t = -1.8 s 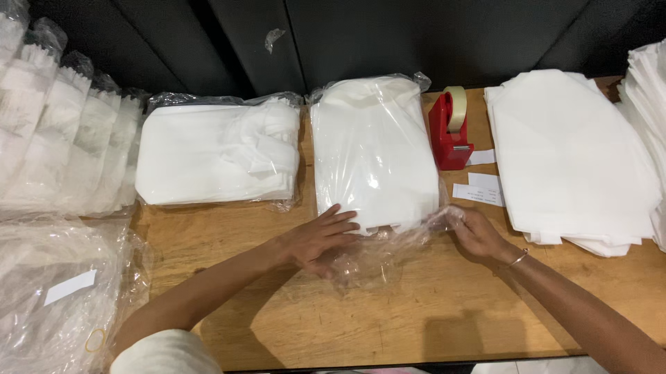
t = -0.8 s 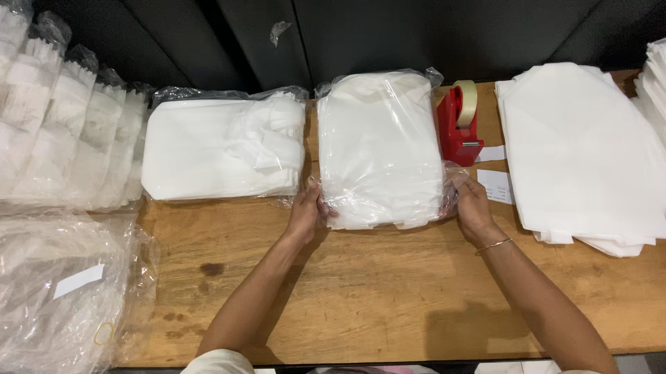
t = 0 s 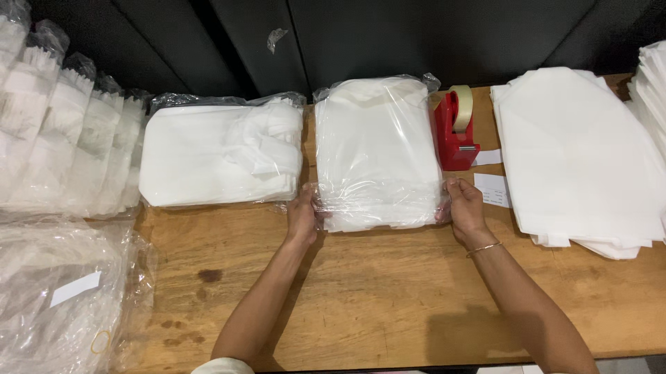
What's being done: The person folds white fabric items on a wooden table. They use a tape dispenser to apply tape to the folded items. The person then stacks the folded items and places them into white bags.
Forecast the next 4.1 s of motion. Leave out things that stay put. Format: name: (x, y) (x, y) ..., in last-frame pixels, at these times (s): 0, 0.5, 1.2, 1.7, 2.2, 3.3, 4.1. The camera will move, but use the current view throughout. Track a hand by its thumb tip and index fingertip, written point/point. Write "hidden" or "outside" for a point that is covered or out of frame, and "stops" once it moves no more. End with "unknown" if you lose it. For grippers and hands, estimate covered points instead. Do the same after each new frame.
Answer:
left hand: (306, 183)/(315, 196) (305, 184)/(314, 190) (305, 183)/(297, 172) (350, 194)/(341, 199) (347, 199)/(341, 198) (346, 191)/(338, 202) (348, 192)/(338, 205)
right hand: (452, 180)/(444, 188) (460, 183)/(449, 190) (452, 179)/(442, 187) (447, 183)/(439, 182) (405, 209)/(413, 203) (423, 177)/(430, 191) (415, 182)/(427, 191)

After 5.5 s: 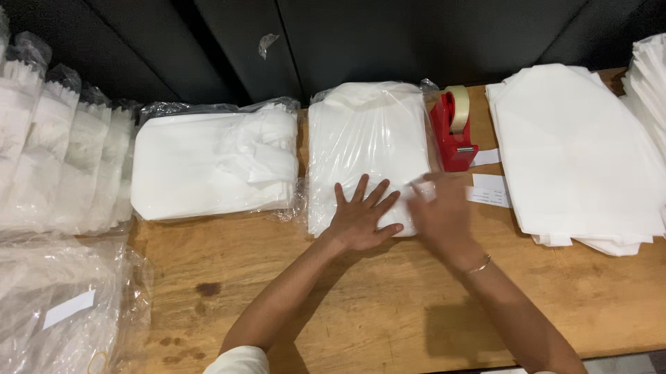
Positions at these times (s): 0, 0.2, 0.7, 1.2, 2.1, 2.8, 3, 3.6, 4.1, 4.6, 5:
strip of clear tape: hidden hidden hidden hidden (470, 156) (468, 159) (466, 161) (461, 169) (439, 172) (410, 176) (407, 183)
left hand: (403, 226)/(397, 195) (399, 231)/(397, 195) (408, 238)/(400, 195) (414, 235)/(405, 193) (411, 233)/(402, 193) (410, 234)/(402, 193) (410, 233)/(403, 192) (409, 236)/(403, 194) (410, 238)/(403, 194) (412, 230)/(401, 196) (398, 202)/(400, 193)
right hand: (407, 190)/(422, 180) (393, 221)/(397, 188) (471, 131)/(477, 133) (469, 135)/(468, 144) (477, 157)/(471, 162) (471, 163)/(468, 172) (468, 167)/(466, 172) (464, 176)/(464, 177) (432, 186)/(442, 175) (409, 181)/(414, 170) (414, 186)/(415, 175)

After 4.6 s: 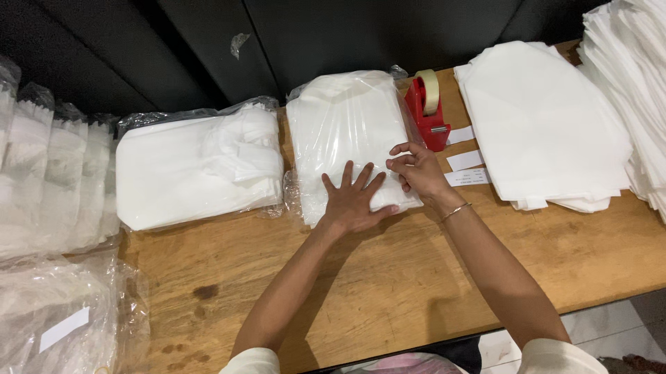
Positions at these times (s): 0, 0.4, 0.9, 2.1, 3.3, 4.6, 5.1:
left hand: (396, 208)/(383, 178) (381, 185)/(382, 176) (381, 169)/(376, 161) (382, 171)/(378, 158) (385, 178)/(383, 171) (389, 184)/(394, 178) (388, 183)/(390, 168)
right hand: (390, 164)/(393, 153) (394, 167)/(394, 157) (394, 171)/(391, 159) (393, 152)/(389, 145) (400, 178)/(391, 160) (390, 157)/(389, 156) (393, 162)/(395, 161)

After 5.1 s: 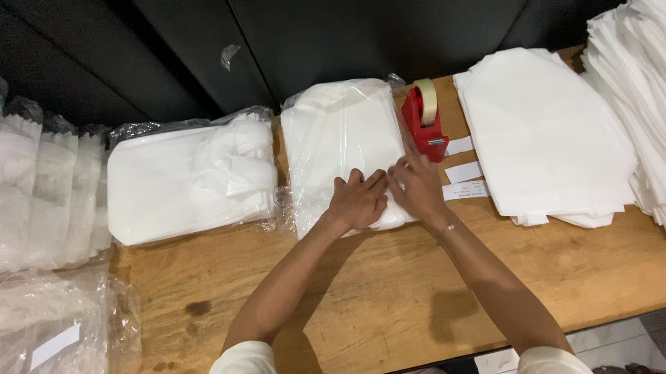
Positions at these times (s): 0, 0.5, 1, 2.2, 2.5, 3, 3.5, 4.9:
strip of clear tape: hidden hidden hidden (437, 156) (455, 174) (406, 175) (349, 178) (325, 190)
left hand: (384, 199)/(386, 182) (398, 182)/(389, 168) (428, 151)/(426, 138) (430, 150)/(439, 138) (432, 150)/(438, 124) (405, 169)/(407, 166) (347, 184)/(349, 180) (323, 195)/(320, 202)
right hand: (389, 177)/(391, 175) (430, 150)/(434, 142) (437, 127)/(436, 132) (437, 167)/(435, 165) (456, 174)/(457, 170) (405, 180)/(407, 167) (350, 176)/(349, 170) (325, 204)/(324, 182)

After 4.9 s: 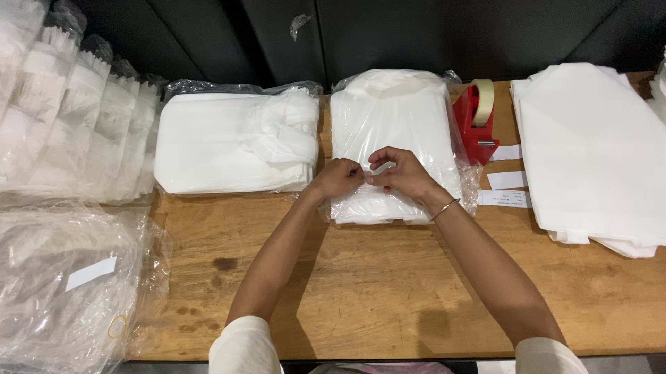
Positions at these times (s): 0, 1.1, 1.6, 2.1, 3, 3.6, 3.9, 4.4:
left hand: (363, 177)/(359, 184) (374, 197)/(376, 180) (375, 196)/(370, 173) (390, 181)/(385, 160) (401, 179)/(400, 156) (401, 176)/(401, 153) (399, 177)/(400, 156) (400, 176)/(386, 142)
right hand: (368, 184)/(370, 163) (374, 183)/(373, 162) (376, 185)/(374, 163) (395, 191)/(408, 161) (358, 134)/(374, 98) (358, 134)/(374, 104) (361, 134)/(375, 105) (394, 236)/(382, 203)

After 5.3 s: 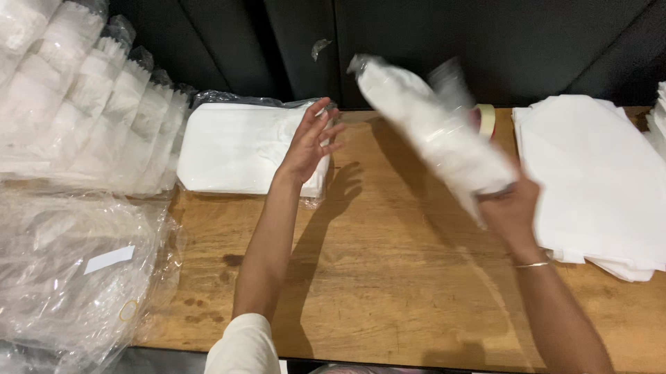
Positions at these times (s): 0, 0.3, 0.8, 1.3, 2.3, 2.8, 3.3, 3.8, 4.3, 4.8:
plastic-wrapped bundle of white fabric bags: (442, 135) (444, 134) (269, 130) (256, 135) (255, 135) (258, 138) stops
left hand: (327, 115)/(326, 100) (295, 114)/(297, 96) (174, 98)/(178, 110) (194, 108)/(181, 120) (207, 109)/(192, 105) stops
right hand: (476, 181)/(487, 154) (488, 178)/(504, 144) (325, 125)/(321, 126) (284, 111)/(329, 98) (243, 145)/(258, 118) (246, 145)/(259, 119) (248, 149)/(261, 121) stops

